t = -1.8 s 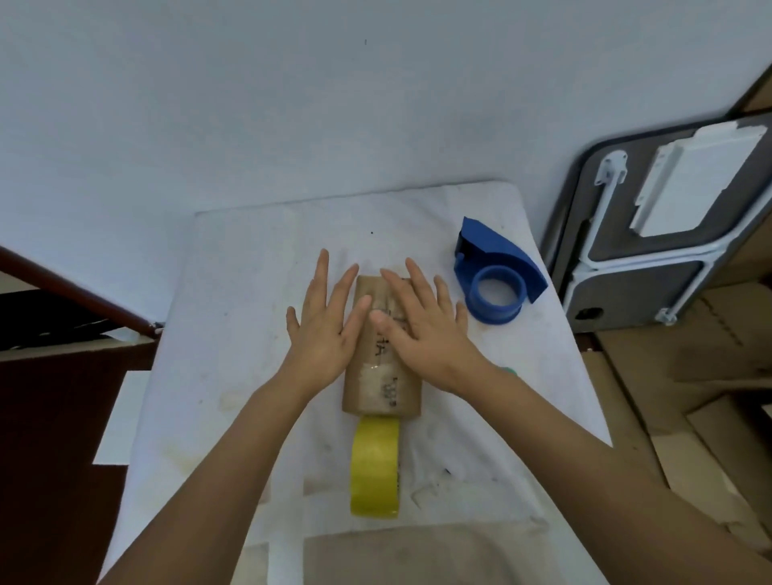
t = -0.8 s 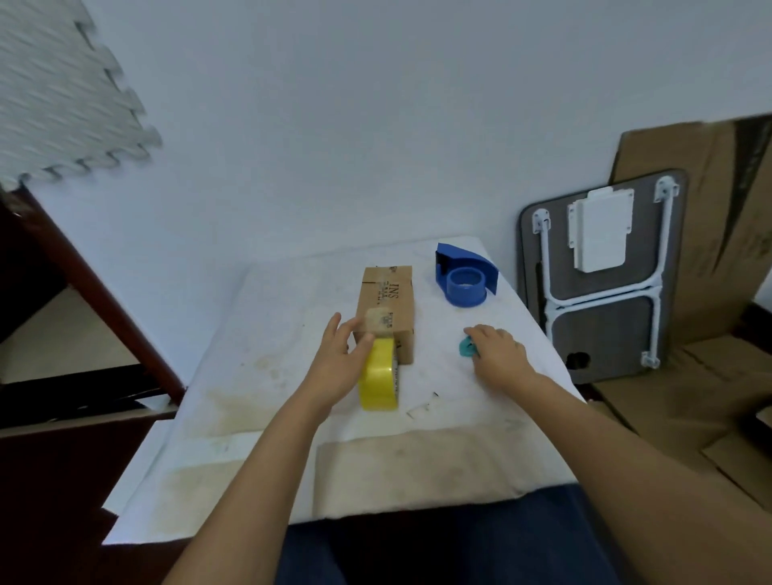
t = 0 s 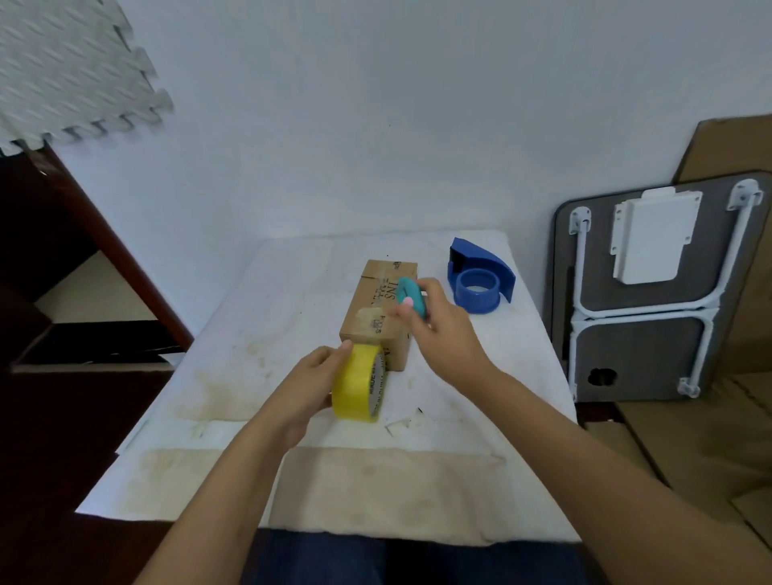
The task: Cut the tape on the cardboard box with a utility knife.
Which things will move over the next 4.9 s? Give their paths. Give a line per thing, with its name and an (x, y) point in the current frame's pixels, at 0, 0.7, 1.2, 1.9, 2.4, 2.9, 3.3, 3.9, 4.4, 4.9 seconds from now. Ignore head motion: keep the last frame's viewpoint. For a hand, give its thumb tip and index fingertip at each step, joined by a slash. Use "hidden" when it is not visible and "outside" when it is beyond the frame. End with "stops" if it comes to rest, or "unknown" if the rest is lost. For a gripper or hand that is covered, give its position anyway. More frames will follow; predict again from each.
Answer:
yellow tape roll: (358, 382) (360, 381) (361, 393) (364, 418) (366, 418) (365, 417) (364, 418) (365, 413) (363, 400) (369, 397)
small teal utility knife: (411, 297) (382, 312) (383, 310) (382, 310) (382, 308) (396, 279) (389, 302) stops
left hand: (350, 339)/(358, 358) (360, 356)/(379, 372) (363, 356)/(381, 375) (371, 366)/(371, 387) (374, 363)/(386, 383) (374, 366)/(380, 379) (375, 365)/(380, 376) (367, 358)/(386, 378) (371, 350)/(387, 365) (374, 348)/(389, 363)
right hand: (406, 296)/(406, 289) (371, 314)/(375, 313) (372, 313)/(376, 314) (371, 310)/(373, 311) (371, 308)/(373, 307) (389, 283)/(388, 261) (368, 322)/(371, 315) (358, 343)/(376, 317) (366, 345)/(376, 315) (370, 339)/(376, 316)

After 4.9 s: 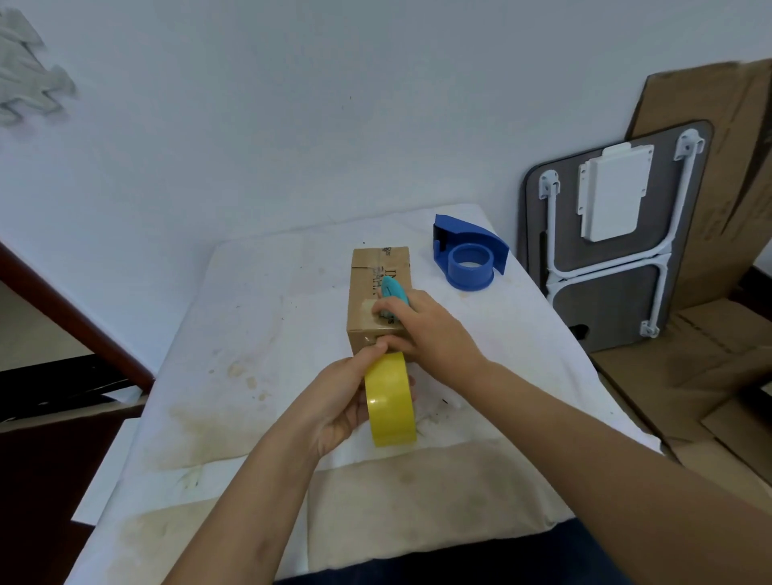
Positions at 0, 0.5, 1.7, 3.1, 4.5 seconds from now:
yellow tape roll: (390, 399) (386, 398) (387, 398) (387, 402) (364, 405)
small teal utility knife: (394, 293) (421, 238) (394, 310) (386, 344) (371, 305)
left hand: (390, 344)/(404, 358) (387, 347)/(401, 360) (378, 342)/(400, 359) (381, 345)/(376, 357) (374, 354)/(384, 359)
right hand: (378, 335)/(379, 308) (413, 258)/(396, 256) (380, 308)/(380, 309) (387, 343)/(382, 326) (367, 304)/(374, 304)

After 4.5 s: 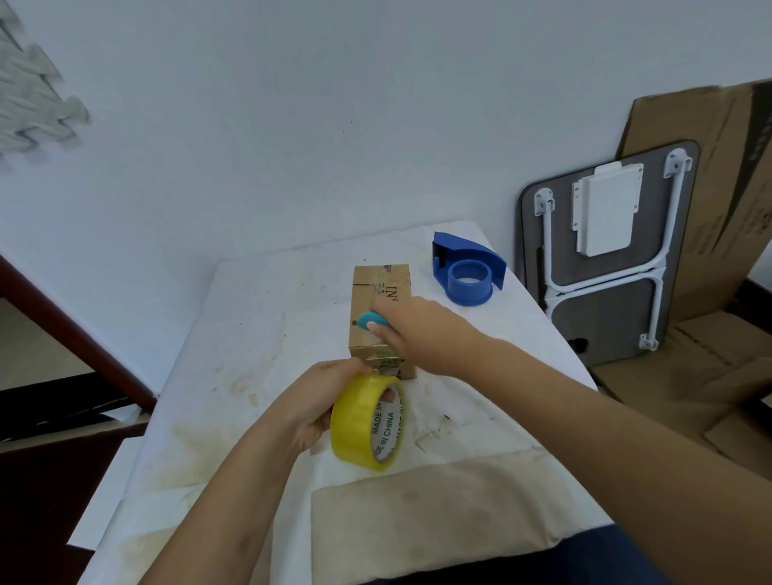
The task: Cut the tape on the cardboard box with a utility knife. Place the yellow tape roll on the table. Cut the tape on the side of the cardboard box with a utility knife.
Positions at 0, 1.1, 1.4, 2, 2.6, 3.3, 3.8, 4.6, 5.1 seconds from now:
yellow tape roll: (367, 421) (414, 412) (495, 376) (488, 348) (456, 330) stops
small teal utility knife: (373, 321) (465, 285) (544, 302) (547, 332) (552, 336) (480, 357) (441, 382) (423, 381) (424, 379)
left hand: (376, 370)/(386, 375) (422, 374)/(429, 364) (507, 360)/(516, 344) (502, 319)/(498, 311) (476, 339)/(491, 329) (364, 313)/(387, 307) (370, 335)/(383, 312) (372, 335)/(384, 310) (400, 347)/(385, 327)
right hand: (369, 320)/(376, 320) (465, 283)/(459, 273) (537, 307)/(537, 296) (521, 317)/(515, 320) (530, 329)/(525, 322) (462, 322)/(452, 347) (406, 380)/(410, 376) (395, 365)/(396, 366) (397, 366)/(401, 369)

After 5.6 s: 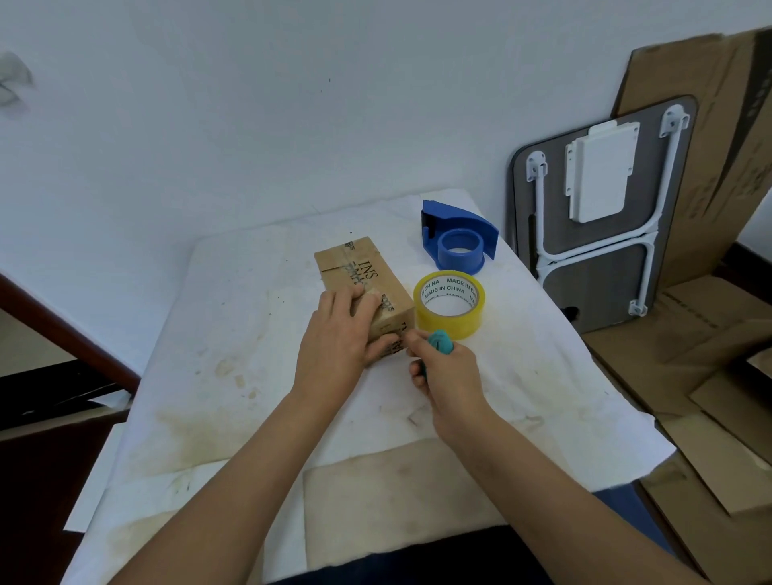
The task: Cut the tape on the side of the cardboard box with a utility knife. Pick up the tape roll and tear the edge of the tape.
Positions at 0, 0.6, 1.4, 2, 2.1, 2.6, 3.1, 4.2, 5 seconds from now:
yellow tape roll: (449, 305) (449, 305) (449, 305) (462, 313) (466, 324) (464, 323) (465, 336) (459, 338) (466, 342)
small teal utility knife: (438, 345) (460, 326) (550, 303) (554, 299) (542, 298) (511, 309) (508, 303) (495, 332) (498, 327)
left hand: (391, 335)/(370, 303) (405, 332)/(369, 312) (423, 300)/(420, 264) (467, 312)/(458, 265) (469, 321)/(451, 272) (465, 328)/(446, 276) (472, 329)/(454, 283) (445, 308)/(444, 314) (455, 309)/(457, 316)
right hand: (410, 335)/(409, 336) (432, 321)/(432, 316) (520, 286)/(516, 285) (522, 291)/(515, 277) (511, 284)/(505, 270) (481, 297)/(475, 278) (481, 295)/(480, 295) (456, 323)/(474, 293) (463, 318)/(475, 287)

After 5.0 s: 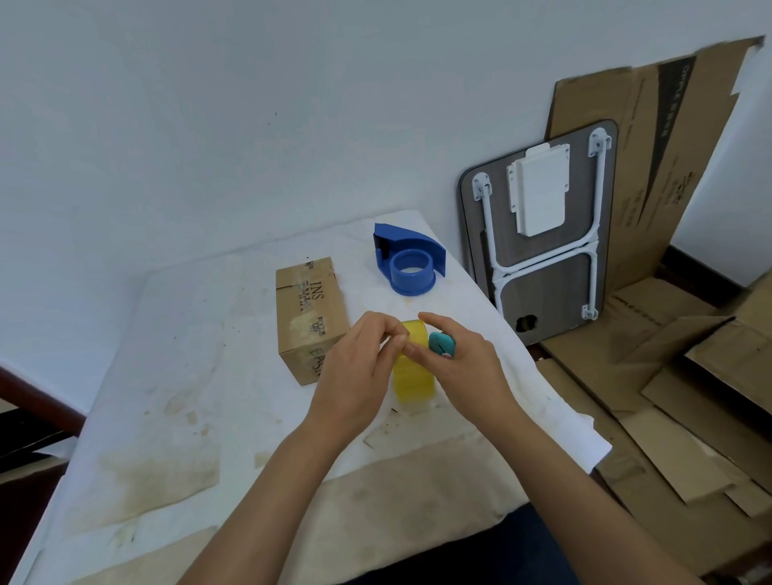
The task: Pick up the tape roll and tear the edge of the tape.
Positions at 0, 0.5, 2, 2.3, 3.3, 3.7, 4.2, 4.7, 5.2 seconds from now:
small teal utility knife: (442, 344) (456, 338) (452, 332) (453, 331) (450, 329) (448, 326) (449, 327) (444, 325) (442, 339)
left hand: (398, 330)/(401, 336) (394, 315)/(396, 320) (401, 321)/(400, 319) (395, 325)/(397, 318) (398, 325)/(404, 308) (397, 323)/(402, 309) (394, 325)/(402, 318) (399, 321)/(402, 322) (394, 318)/(395, 318)
right hand: (407, 337)/(420, 306) (417, 329)/(421, 311) (423, 325)/(422, 323) (424, 323)/(422, 321) (421, 325)/(417, 316) (423, 322)/(417, 312) (423, 324)/(421, 317) (420, 322)/(423, 320) (407, 338)/(424, 354)

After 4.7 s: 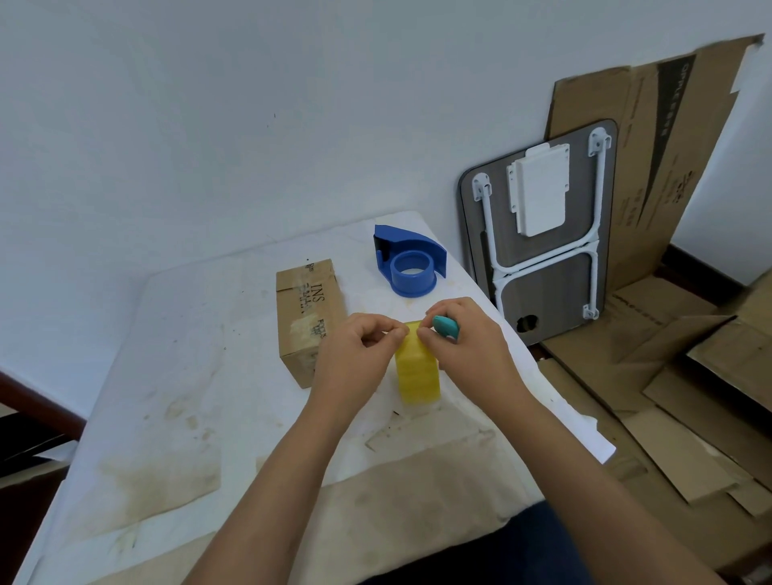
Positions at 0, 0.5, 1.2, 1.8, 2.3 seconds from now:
yellow tape roll: (417, 362) (413, 356) (429, 340) (443, 331) (443, 333)
small teal utility knife: (445, 327) (444, 341) (453, 339) (457, 308) (434, 327)
left hand: (400, 323)/(404, 324) (395, 320)/(397, 320) (402, 318)/(409, 314) (363, 344)/(383, 341) (348, 345)/(370, 342)
right hand: (421, 324)/(424, 322) (408, 340)/(425, 356) (425, 335)/(426, 324) (426, 296)/(436, 297) (437, 324)/(426, 323)

